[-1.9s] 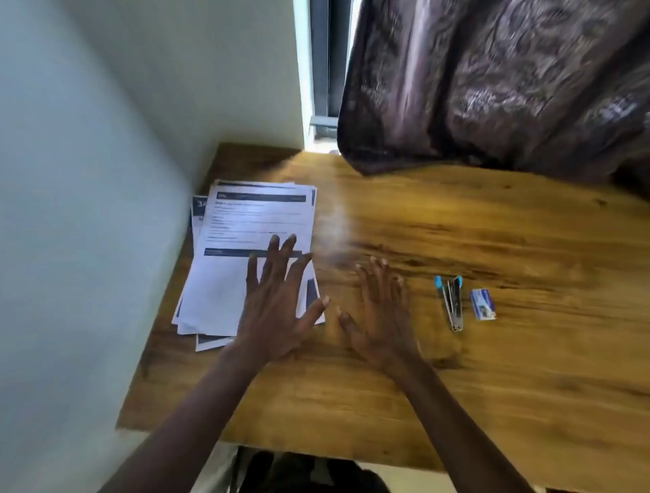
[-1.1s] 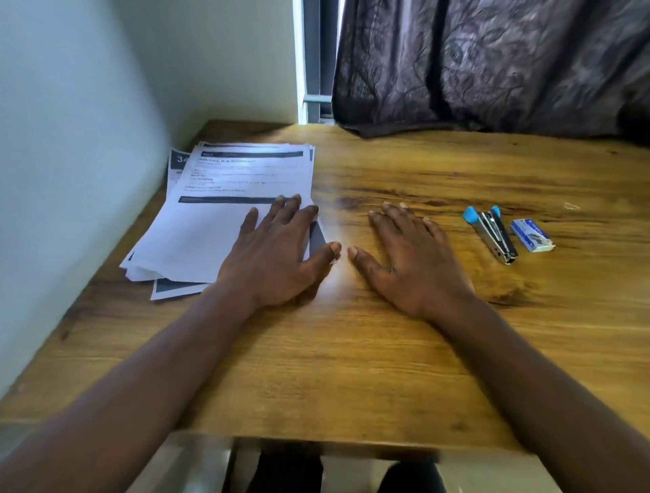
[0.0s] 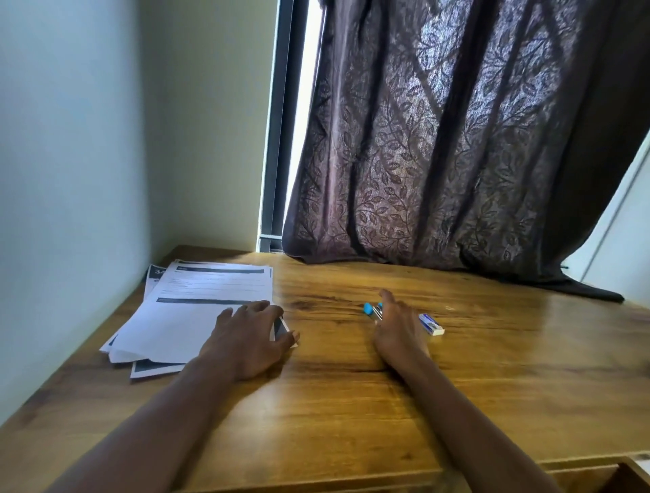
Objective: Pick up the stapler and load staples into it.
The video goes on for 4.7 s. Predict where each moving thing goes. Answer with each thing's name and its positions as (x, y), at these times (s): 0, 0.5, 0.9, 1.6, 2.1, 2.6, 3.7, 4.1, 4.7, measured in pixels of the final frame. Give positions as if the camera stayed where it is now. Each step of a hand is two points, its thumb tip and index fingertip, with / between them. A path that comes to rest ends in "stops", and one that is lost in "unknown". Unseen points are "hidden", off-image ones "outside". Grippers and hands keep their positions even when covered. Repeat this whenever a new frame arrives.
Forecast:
metal stapler with blue tips: (376, 311) (359, 290) (351, 292) (352, 290) (355, 290) (352, 292) (361, 284) (348, 297) (315, 316)
left hand: (298, 331)/(285, 312) (303, 307)/(291, 289) (329, 271)/(324, 265) (343, 288)/(345, 269) (348, 290)/(347, 273) (350, 293)/(348, 279) (332, 301)/(323, 286) (344, 289)/(340, 273) (342, 278)/(342, 299)
right hand: (379, 323)/(383, 288) (366, 290)/(358, 275) (351, 282)/(345, 278) (347, 289)/(349, 278) (350, 290)/(353, 284) (350, 290)/(350, 282) (403, 272)/(394, 269) (377, 279)/(370, 272) (347, 281)/(343, 267)

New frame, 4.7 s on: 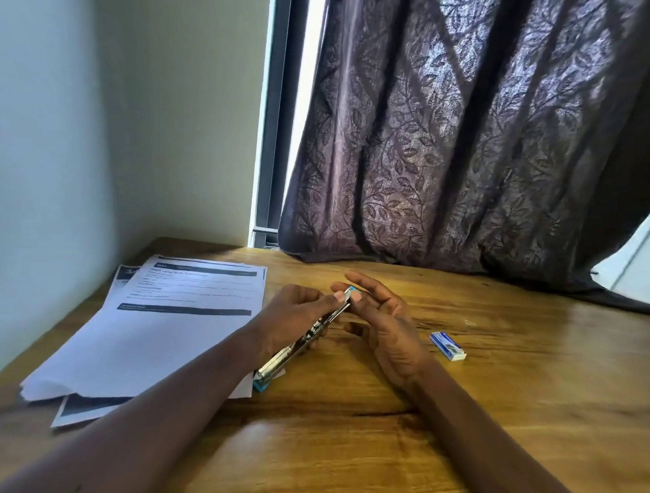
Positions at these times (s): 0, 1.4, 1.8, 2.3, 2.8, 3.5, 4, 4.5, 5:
metal stapler with blue tips: (308, 336) (343, 355) (357, 343) (356, 354) (365, 355) (376, 347) (366, 339) (354, 347) (367, 335)
left hand: (344, 290)/(343, 317) (338, 312)/(342, 318) (338, 327)/(340, 324) (332, 319)/(350, 305) (334, 322)/(352, 316) (345, 333)/(343, 332) (336, 329)/(340, 321) (314, 315)/(319, 310) (340, 327)/(345, 297)
right hand: (350, 294)/(345, 274) (353, 290)/(347, 297) (371, 286)/(369, 294) (359, 290)/(356, 286) (360, 292)/(359, 288) (358, 290)/(355, 290) (358, 292)/(354, 301) (356, 293)/(356, 301) (383, 281)/(378, 289)

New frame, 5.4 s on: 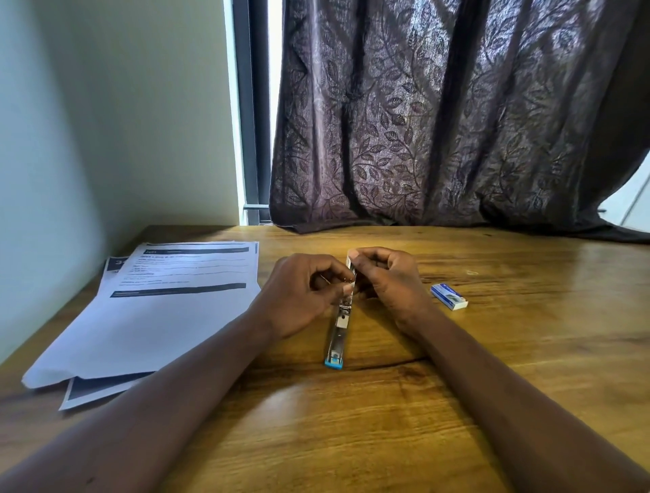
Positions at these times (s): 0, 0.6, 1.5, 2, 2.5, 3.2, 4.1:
metal stapler with blue tips: (343, 311) (346, 290) (340, 293) (360, 294) stops
small blue and white staple box: (449, 296) (449, 296) (449, 296) (437, 292) (400, 258) (343, 266) (353, 274)
left hand: (347, 288)/(354, 277) (340, 289)/(343, 266) (349, 299)/(352, 260) (356, 306)/(360, 274) (358, 282)/(354, 250) (327, 262)/(333, 250) (334, 270)/(341, 251)
right hand: (351, 254)/(351, 255) (361, 251)/(362, 240) (359, 288)/(345, 273) (441, 284)/(457, 283) (391, 264)/(397, 242) (363, 272)/(350, 255) (366, 278)/(358, 259)

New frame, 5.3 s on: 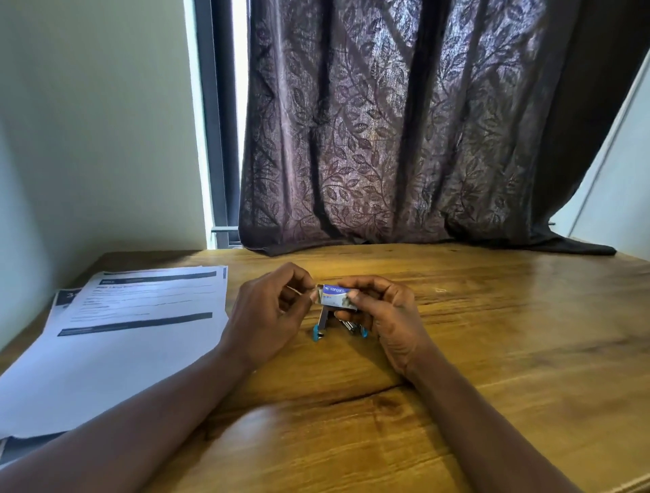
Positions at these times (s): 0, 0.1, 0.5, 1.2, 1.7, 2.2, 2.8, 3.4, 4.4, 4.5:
short silver strip of staples: hidden hidden hidden hidden hidden hidden hidden hidden (293, 295) (282, 317)
left hand: (315, 293)/(313, 285) (313, 294)/(315, 285) (301, 290)/(309, 281) (309, 295)/(315, 282) (304, 297)/(307, 288) (316, 299)/(321, 284) (321, 305)/(316, 295) (321, 302)/(318, 294) (289, 293)/(289, 277) (284, 310)/(286, 297)

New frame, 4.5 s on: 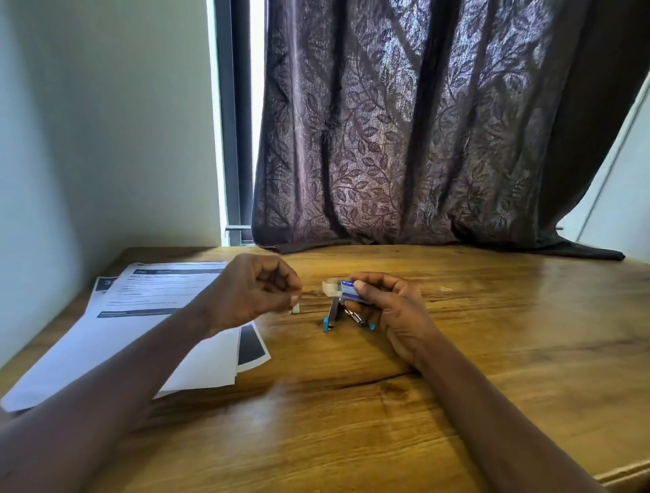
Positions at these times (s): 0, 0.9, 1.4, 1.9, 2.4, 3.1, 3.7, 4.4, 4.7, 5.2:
small blue and white staple box: (352, 291) (352, 291) (345, 289) (341, 293) (339, 298) (341, 294) (339, 296) (344, 298) (343, 293) (316, 282)
short silver strip of staples: (296, 306) (292, 332) stops
left hand: (297, 301)/(299, 288) (300, 310)/(299, 307) (307, 273)/(309, 263) (318, 289)/(321, 281) (318, 297)/(314, 283) (324, 303)/(326, 281) (320, 296)/(324, 282) (327, 305)/(327, 278) (347, 316)/(337, 271) (330, 304)/(322, 254)
right hand: (353, 286)/(351, 281) (354, 288)/(351, 280) (348, 289)/(348, 279) (345, 293)/(344, 281) (340, 297)/(339, 284) (344, 292)/(342, 284) (343, 294)/(341, 284) (341, 295)/(340, 285) (339, 293)/(351, 283) (364, 274)/(368, 285)

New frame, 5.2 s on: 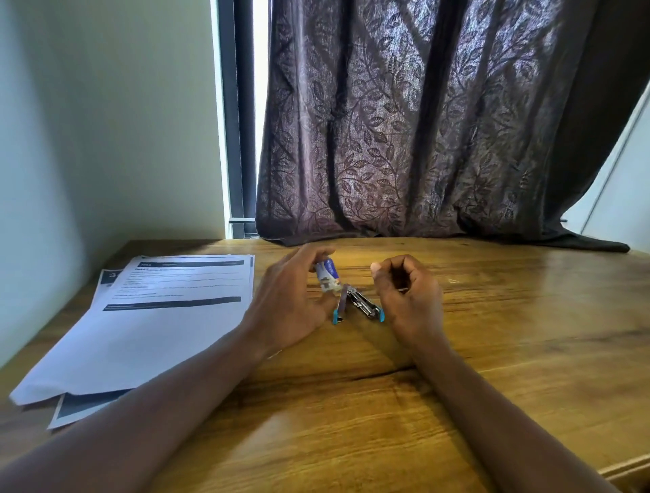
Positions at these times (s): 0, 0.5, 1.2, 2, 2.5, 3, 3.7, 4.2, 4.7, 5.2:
metal stapler with blue tips: (356, 303) (352, 302) (347, 300) (354, 325) (347, 340) (351, 344) (363, 351) (373, 347) (365, 348) (357, 352)
small blue and white staple box: (327, 273) (301, 296) (306, 297) (306, 297) (306, 297) (306, 297) (306, 297) (306, 297) (306, 297) hidden
left hand: (341, 296)/(332, 245) (301, 307)/(306, 272) (330, 314)/(332, 281) (358, 307)/(363, 266) (356, 312)/(364, 267) (362, 317)/(369, 278) (367, 336)/(358, 309) (372, 343)/(372, 325) (303, 325)/(313, 313) (309, 322)/(312, 312)
right hand: (374, 265)/(378, 276) (356, 299)/(364, 294) (369, 302)/(368, 286) (382, 264)/(369, 267) (363, 276)/(347, 285) (364, 277)/(352, 290) (358, 286)/(353, 287) (366, 280)/(360, 286) (361, 281)/(354, 286) (356, 280)/(352, 285)

